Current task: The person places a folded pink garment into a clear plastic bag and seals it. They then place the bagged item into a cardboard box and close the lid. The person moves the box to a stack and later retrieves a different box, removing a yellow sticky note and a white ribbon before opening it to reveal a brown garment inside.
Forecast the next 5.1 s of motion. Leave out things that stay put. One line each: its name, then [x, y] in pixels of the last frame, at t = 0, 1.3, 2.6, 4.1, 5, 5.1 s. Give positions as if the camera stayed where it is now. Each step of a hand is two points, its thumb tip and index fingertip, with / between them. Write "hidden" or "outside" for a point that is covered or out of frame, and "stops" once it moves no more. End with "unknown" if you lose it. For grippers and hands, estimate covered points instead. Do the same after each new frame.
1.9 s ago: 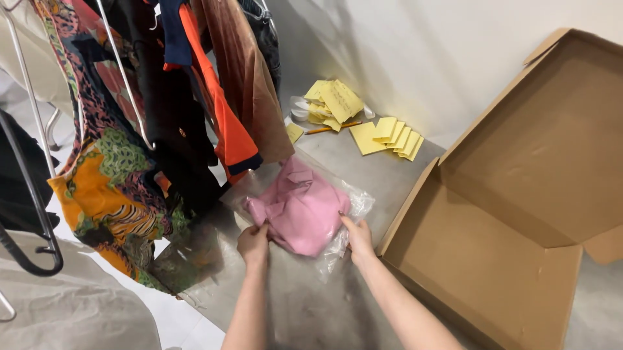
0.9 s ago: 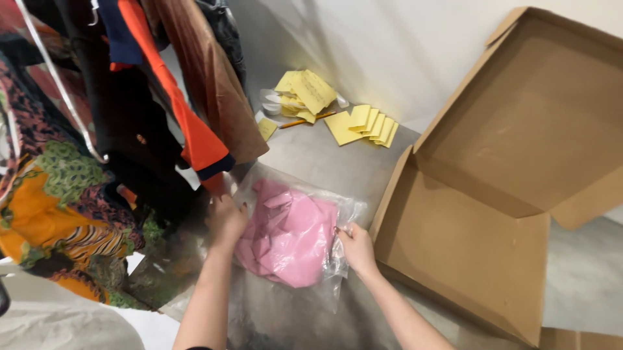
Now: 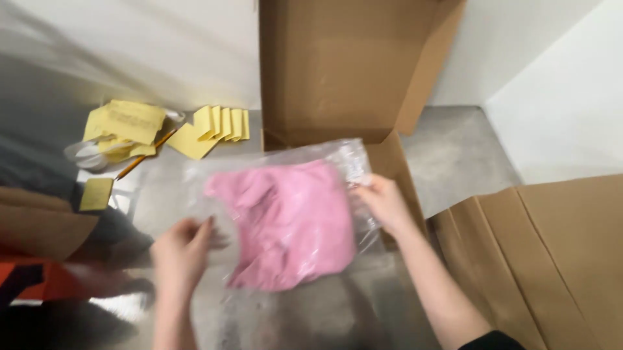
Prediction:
pink garment in clear plastic bag: [287, 222] [343, 180] hidden hidden hidden hidden
plain cardboard box with hinged lid: [336, 122] [336, 122] [354, 205] [369, 142] [368, 126] [366, 129]
left hand: [211, 221]/[215, 236] [277, 91]/[247, 76] [271, 270]/[284, 234] [261, 124]/[257, 139] [306, 101]/[269, 101] [307, 125]/[267, 107]
right hand: [353, 190]/[350, 185] [417, 92]/[438, 91] [459, 250]/[460, 221] [492, 116]/[484, 120] [483, 108]/[473, 100] [462, 122]/[472, 102]

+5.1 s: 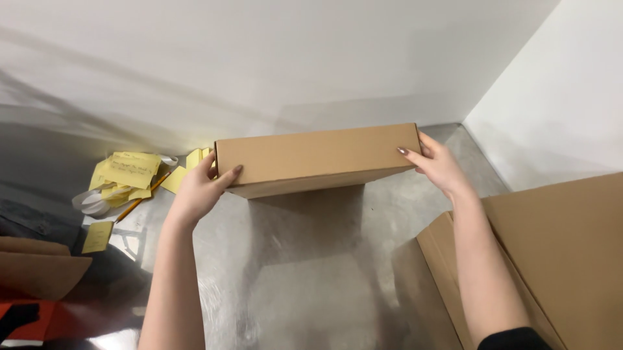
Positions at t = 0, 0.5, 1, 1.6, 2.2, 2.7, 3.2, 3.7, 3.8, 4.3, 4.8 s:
plain cardboard box with hinged lid: [316, 160] [323, 210] [313, 227] [312, 226] [310, 231] [311, 243] [302, 256] [378, 253] [446, 255] outside outside
left hand: [245, 164]/[220, 151] [235, 242]/[219, 217] [267, 281]/[238, 261] [293, 223]/[275, 203] [261, 268]/[229, 252] [257, 283]/[244, 276] [223, 298]/[226, 289] [277, 305]/[263, 295] [339, 335]/[319, 308] outside outside
right hand: [398, 147]/[411, 128] [411, 220]/[429, 184] [377, 261]/[391, 234] [313, 221]/[323, 197] [365, 249]/[395, 227] [387, 271]/[393, 263] [405, 263]/[401, 253] [597, 265]/[574, 241] outside outside outside

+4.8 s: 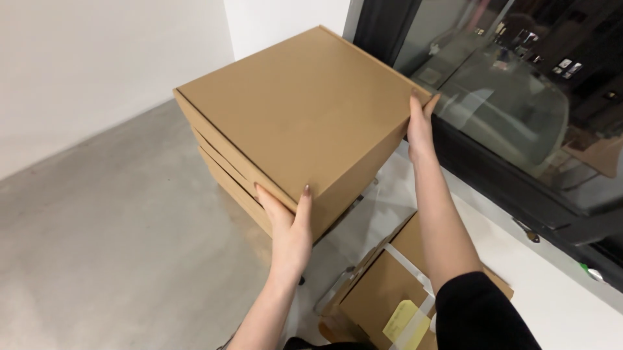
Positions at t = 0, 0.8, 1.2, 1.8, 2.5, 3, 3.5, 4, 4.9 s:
plain cardboard box with hinged lid: [304, 117] [296, 112] [289, 117] [288, 116] [223, 52] [170, 17] [183, 18] [173, 41] [173, 41]
stack of plain cardboard boxes: [258, 199] [258, 199] [258, 199] [283, 214] [243, 150] [212, 121] [219, 126] [223, 114] [223, 114]
left hand: [310, 184]/[253, 180] [318, 187]/[251, 172] [282, 223]/[235, 192] [300, 246]/[253, 218] [252, 191]/[214, 169] [215, 155]/[177, 137] [212, 151]/[178, 136] [178, 208]/[150, 204] [120, 292]/[86, 300]
right hand: [409, 87]/[437, 94] [360, 160]/[382, 157] [367, 178]/[371, 179] [342, 178]/[333, 184] [284, 125]/[289, 142] [240, 92]/[249, 112] [247, 97]/[254, 115] [241, 149]/[251, 144] [151, 265]/[149, 236]

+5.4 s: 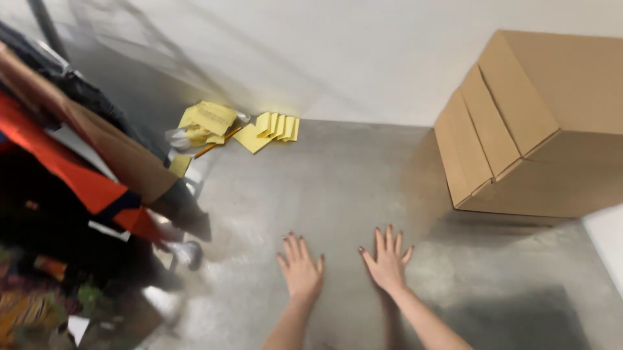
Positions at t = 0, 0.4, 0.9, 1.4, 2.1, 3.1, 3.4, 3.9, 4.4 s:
left hand: [323, 256]/[300, 237] [293, 247]/[274, 226] [294, 249]/[275, 230] [292, 265]/[278, 245] [291, 266]/[278, 247] [290, 267]/[276, 247] [289, 269]/[276, 248] [288, 298]/[271, 275] [277, 339]/[258, 313]
right hand: [360, 250]/[376, 230] [313, 242]/[328, 222] [315, 248]/[330, 228] [325, 268]/[340, 248] [324, 269]/[339, 250] [322, 269]/[338, 250] [323, 271]/[338, 252] [315, 293]/[328, 272] [304, 345]/[318, 317]

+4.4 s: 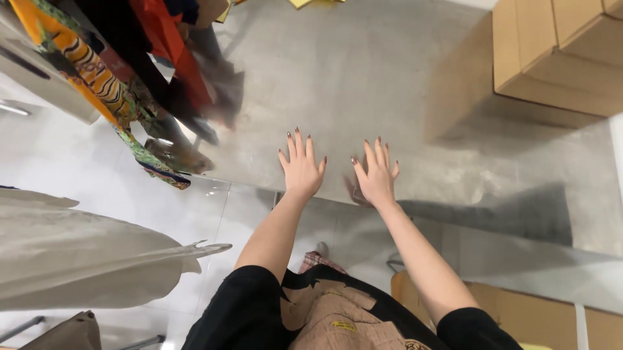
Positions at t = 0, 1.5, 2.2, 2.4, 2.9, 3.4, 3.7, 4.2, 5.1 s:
cardboard box tied with white ribbon: [545, 323] [545, 323] [545, 323] [545, 323] [524, 337] [520, 336] [509, 333] [510, 342] outside
yellow handwritten sticky note: hidden outside outside outside outside outside [515, 329] [522, 336] outside
left hand: [325, 159]/[308, 138] outside outside/[471, 332] outside/[485, 315] [541, 337]/[498, 305] [540, 335]/[500, 304] [538, 331]/[508, 303] outside/[499, 333] outside
right hand: [353, 158]/[364, 143] outside outside outside outside outside outside outside outside

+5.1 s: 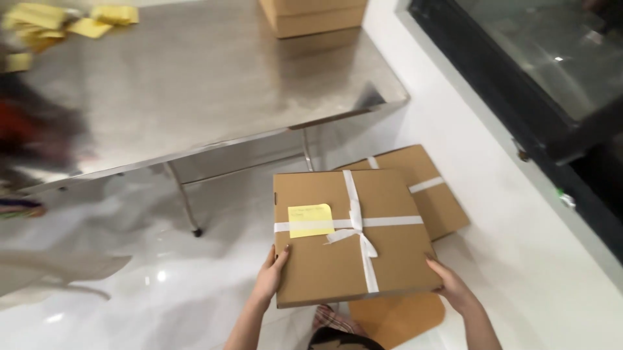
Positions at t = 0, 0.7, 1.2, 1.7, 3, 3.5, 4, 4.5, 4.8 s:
cardboard box tied with white ribbon: [350, 233] [232, 252] [189, 192] [178, 134] [187, 65] stops
yellow handwritten sticky note: [311, 220] [153, 265] [99, 199] [101, 119] [120, 30] [111, 30] [91, 14] [89, 8] outside
left hand: [287, 247]/[283, 242] outside/[116, 325] [37, 280]/[56, 253] [50, 149]/[61, 148] [116, 45]/[93, 39] [116, 47]/[97, 42] [76, 26]/[86, 27] [81, 18]/[80, 29] [60, 5]/[68, 12]
right hand: [427, 260]/[419, 254] [325, 271]/[325, 256] [271, 192]/[271, 184] [240, 126]/[244, 133] [145, 32]/[150, 24] [124, 30]/[123, 26] [106, 5]/[109, 7] [117, 4]/[119, 4] [144, 12]/[141, 14]

